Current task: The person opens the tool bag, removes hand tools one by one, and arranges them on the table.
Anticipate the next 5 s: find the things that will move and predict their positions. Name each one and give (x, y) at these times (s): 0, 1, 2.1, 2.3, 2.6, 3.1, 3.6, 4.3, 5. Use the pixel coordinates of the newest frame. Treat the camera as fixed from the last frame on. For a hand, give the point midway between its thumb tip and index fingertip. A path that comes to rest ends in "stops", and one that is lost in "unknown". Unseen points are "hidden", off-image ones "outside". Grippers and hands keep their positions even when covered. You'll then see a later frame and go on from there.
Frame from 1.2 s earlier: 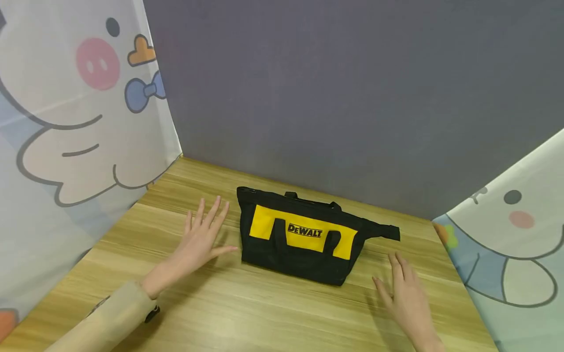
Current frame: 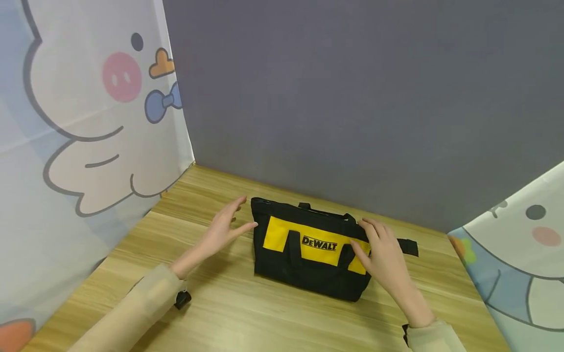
left hand: (248, 212) (257, 210) (260, 213) (260, 213) (260, 213) (261, 213) (260, 213) stops
right hand: (358, 235) (285, 211) (252, 206) (252, 206) (251, 206) (255, 204) (263, 206) (269, 205) (271, 204)

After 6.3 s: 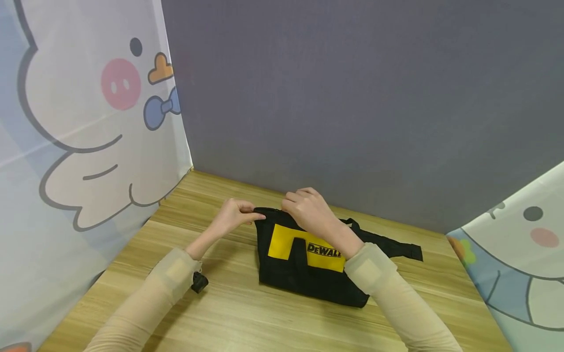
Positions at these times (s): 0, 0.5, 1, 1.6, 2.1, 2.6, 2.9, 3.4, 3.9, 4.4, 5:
right hand: (283, 212) (291, 213) (297, 214) (305, 215) (309, 216) (313, 217) (316, 217) (314, 218) (309, 219) (315, 217) (320, 218)

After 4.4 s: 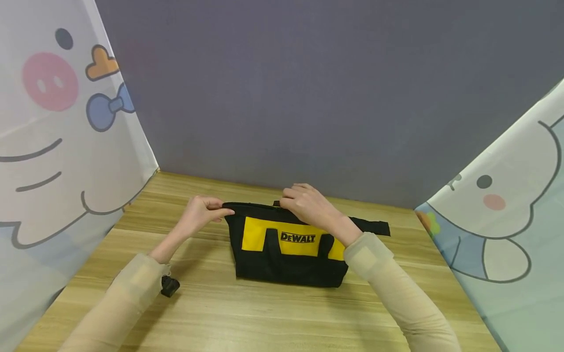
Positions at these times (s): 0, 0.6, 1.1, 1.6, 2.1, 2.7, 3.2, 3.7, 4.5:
right hand: (283, 208) (288, 208) (290, 208) (291, 208) (309, 209) (319, 210) (326, 211) (337, 213) (359, 217)

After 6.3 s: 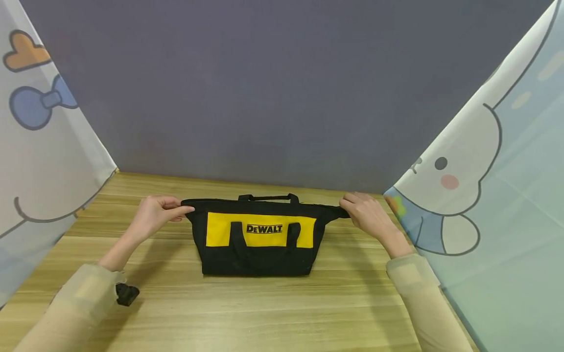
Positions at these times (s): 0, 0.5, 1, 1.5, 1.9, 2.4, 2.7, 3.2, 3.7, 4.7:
left hand: (183, 214) (184, 214) (184, 213) (184, 210) (180, 201) (190, 200) (198, 197) (205, 193) (207, 195) (212, 197)
right hand: (349, 207) (361, 210) (364, 216) (362, 215) (360, 213) (337, 206) (321, 203) (294, 203) (279, 205) (277, 212)

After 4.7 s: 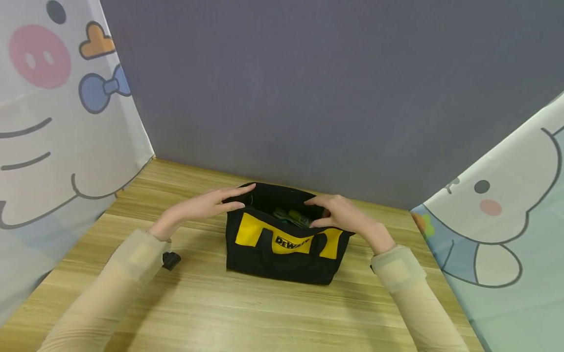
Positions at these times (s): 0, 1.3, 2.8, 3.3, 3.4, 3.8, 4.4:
white tape roll: hidden (271, 235) hidden hidden hidden hidden (272, 223)
right hand: (307, 219) (301, 227) (264, 240) (263, 241) (263, 240) (263, 237) (267, 229)

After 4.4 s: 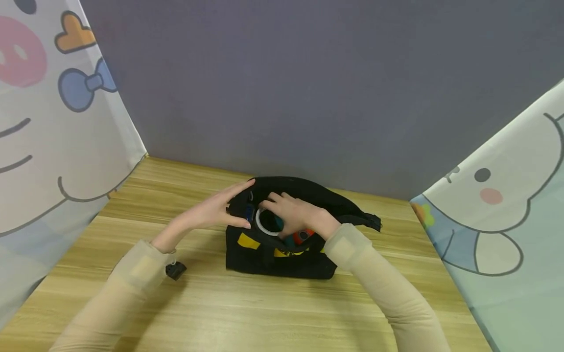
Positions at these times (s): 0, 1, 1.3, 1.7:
white tape roll: (270, 221) (293, 209) (304, 203) (328, 195)
right hand: (265, 227) (288, 211) (298, 205) (325, 195)

